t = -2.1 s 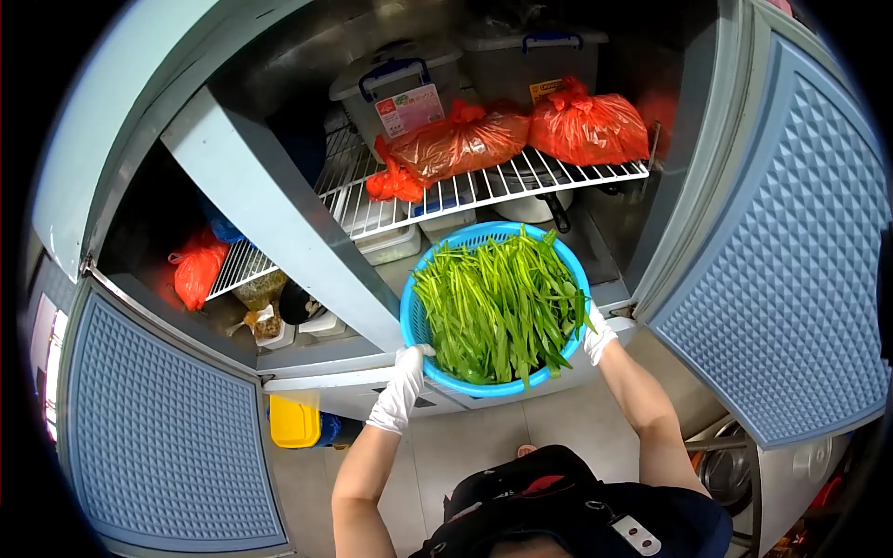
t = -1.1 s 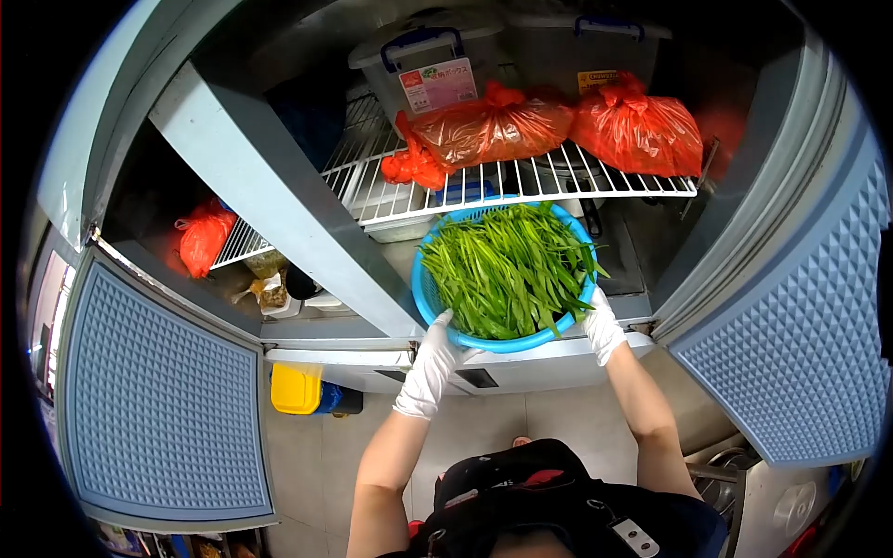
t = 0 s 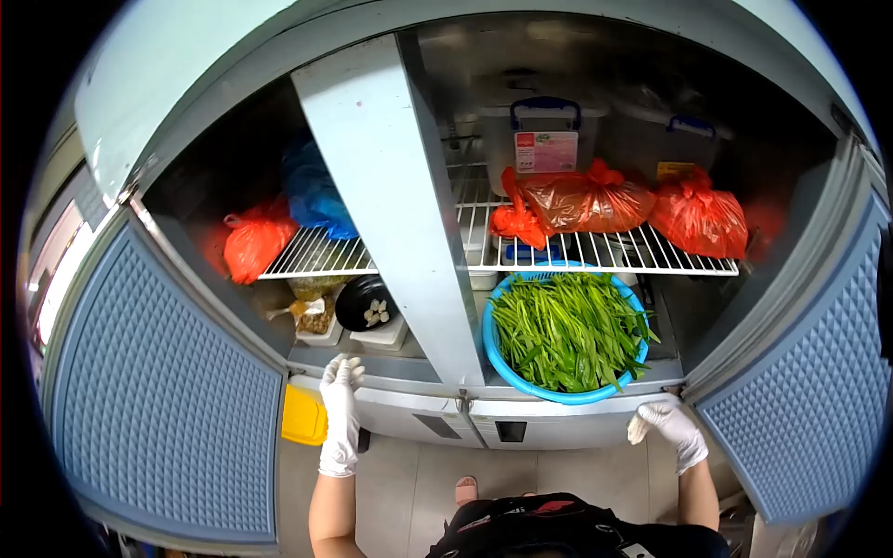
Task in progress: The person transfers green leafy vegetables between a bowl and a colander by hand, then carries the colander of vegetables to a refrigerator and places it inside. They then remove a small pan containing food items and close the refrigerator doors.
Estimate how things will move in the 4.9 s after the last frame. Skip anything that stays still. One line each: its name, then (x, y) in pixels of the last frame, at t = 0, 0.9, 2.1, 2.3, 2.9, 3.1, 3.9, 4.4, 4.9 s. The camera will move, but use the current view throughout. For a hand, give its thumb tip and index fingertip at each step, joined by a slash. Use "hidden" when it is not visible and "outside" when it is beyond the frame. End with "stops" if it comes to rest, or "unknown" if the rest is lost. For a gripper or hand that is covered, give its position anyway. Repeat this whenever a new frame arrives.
blue colander of leafy greens nested in a steel bowl: (567, 332) (567, 332) (567, 332) (567, 332) (567, 332) (567, 332) (556, 334) (562, 370) (504, 456)
large blue plastic bag: (318, 188) (278, 186) (312, 145) (323, 138) (346, 136) (295, 161) stops
left hand: (344, 362)/(345, 356) (316, 203)/(282, 207) (323, 172)/(296, 167) (340, 180)/(305, 165) (344, 181)/(319, 166) (326, 189)/(314, 181) (510, 368)/(507, 366) (503, 408)/(498, 410) (434, 491)/(435, 490)
right hand: (642, 407)/(633, 430) (289, 307)/(313, 268) (372, 168)/(384, 185) (375, 168)/(376, 181) (299, 344)/(296, 338) (438, 362)/(434, 364) (629, 360)/(622, 357) (637, 393)/(625, 381) (594, 471)/(580, 456)

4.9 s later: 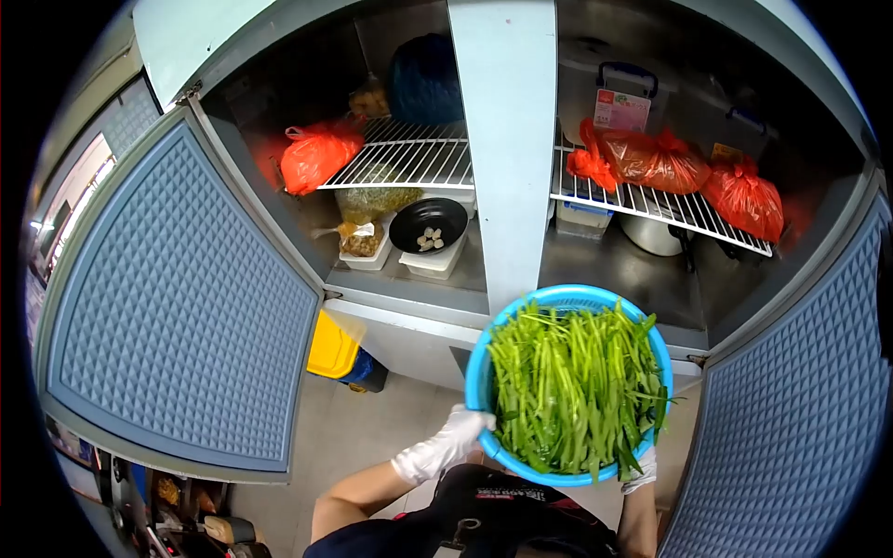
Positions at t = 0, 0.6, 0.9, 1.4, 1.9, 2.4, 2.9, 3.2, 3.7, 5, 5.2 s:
blue colander of leafy greens nested in a steel bowl: (571, 385) (354, 325) (321, 194) (396, 129) (392, 132) stops
black bowl with pieces of seafood: (428, 226) (428, 226) (428, 226) (428, 226) (428, 226) (428, 226) (428, 226) (428, 226) (428, 226) (390, 334) (418, 357)
refrigerator door with blue quilted lining: (174, 314) (174, 314) (174, 314) (174, 314) (174, 314) (174, 314) (174, 314) (188, 297) (183, 312) (181, 329) (181, 329)
left hand: (493, 422)/(492, 423) (259, 396)/(269, 381) (223, 253)/(235, 245) (303, 122)/(322, 129) (289, 133)/(319, 140) (293, 241)/(316, 242) (261, 500)/(253, 494) (212, 453)/(200, 449) (299, 441)/(303, 435) (346, 402)/(360, 406) (333, 495)/(342, 499)
right hand: (647, 414)/(632, 401) (459, 310)/(431, 303) (430, 161)/(394, 166) (417, 156)/(472, 133) (412, 163)/(470, 138) (418, 270)/(428, 238) (505, 399)/(511, 396) (482, 414)/(486, 406) (448, 268)/(448, 275) (429, 346)/(427, 348) (459, 372)/(455, 373)

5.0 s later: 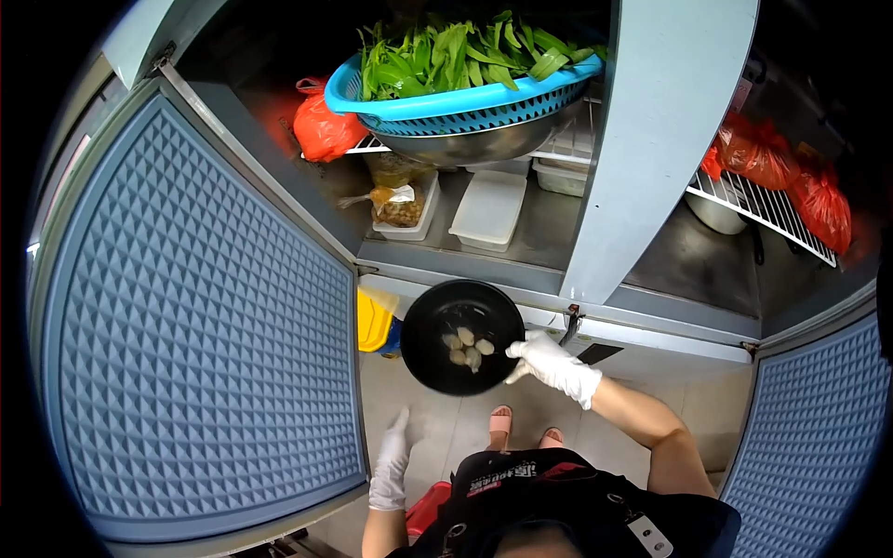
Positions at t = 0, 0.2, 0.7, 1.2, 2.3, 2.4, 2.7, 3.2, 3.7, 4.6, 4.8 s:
black bowl with pieces of seafood: (463, 338) (495, 362) (573, 386) (626, 400) (587, 413) (569, 423) (512, 460) outside outside (299, 545) (322, 549)
white lidded plastic container: (488, 209) (488, 209) (488, 209) (499, 205) (459, 392) (443, 451) (406, 531) outside outside outside outside
refrigerator door with blue quilted lining: (195, 335) (195, 335) (195, 335) (195, 335) (195, 335) (195, 335) (195, 335) (195, 335) (242, 295) (223, 325) (239, 308)
left hand: (402, 408)/(416, 407) (384, 493)/(391, 495) (461, 302)/(469, 303) (475, 219)/(472, 236) (430, 405)/(428, 390) (423, 455)/(422, 440) (416, 527)/(413, 511) outside outside outside outside
right hand: (507, 347)/(501, 346) (539, 373)/(531, 372) (609, 408)/(601, 404) (646, 436)/(642, 428) (623, 428)/(616, 422) (609, 434)/(600, 427) (560, 458)/(547, 450) outside/(406, 557) (319, 555)/(320, 555) (324, 544)/(325, 543) (340, 546)/(352, 545)

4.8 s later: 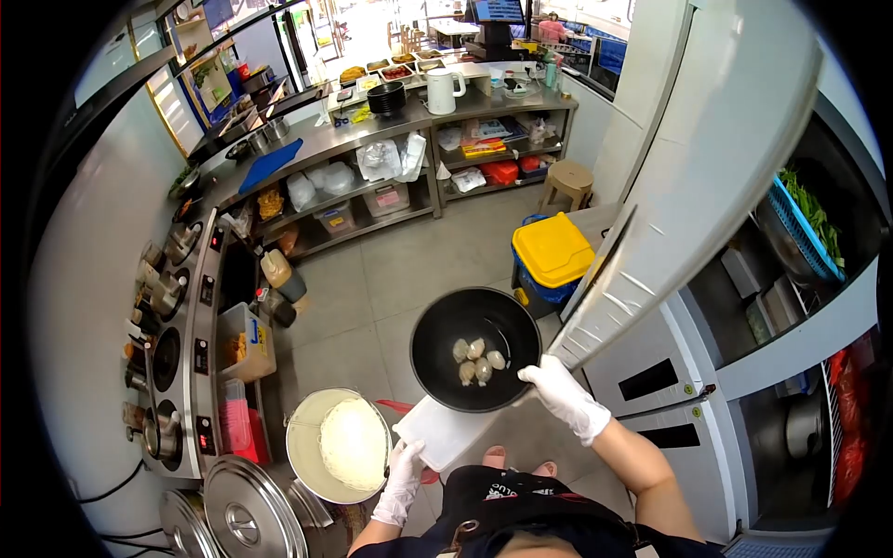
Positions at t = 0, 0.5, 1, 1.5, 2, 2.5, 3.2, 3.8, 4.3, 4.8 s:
black bowl with pieces of seafood: (476, 349) (627, 393) (666, 427) (676, 442) (657, 431) (626, 398) (621, 375) (614, 383) (615, 389) (608, 384)
white lidded plastic container: (441, 430) (525, 419) (589, 451) (607, 450) (624, 449) (640, 447) (644, 422) (629, 437) (627, 445) (622, 440)
refrigerator door with blue quilted lining: (698, 181) (756, 262) (756, 262) (756, 262) (756, 262) (793, 222) (769, 201) stops
refrigerator door with blue quilted lining: outside outside outside outside outside outside outside hidden hidden (830, 457)
left hand: (419, 443)/(419, 428) (497, 431)/(498, 418) (602, 424)/(603, 415) (640, 431)/(641, 431) (640, 414)/(639, 414) (609, 379)/(611, 383) (600, 360)/(605, 361) (596, 362)/(599, 365) (592, 365)/(596, 369) (579, 361)/(582, 361)
right hand: (518, 361)/(508, 372) (658, 425)/(647, 413) (682, 460)/(676, 451) (688, 482)/(683, 473) (695, 480)/(689, 478) (759, 344)/(764, 324) (771, 336)/(776, 310) unknown

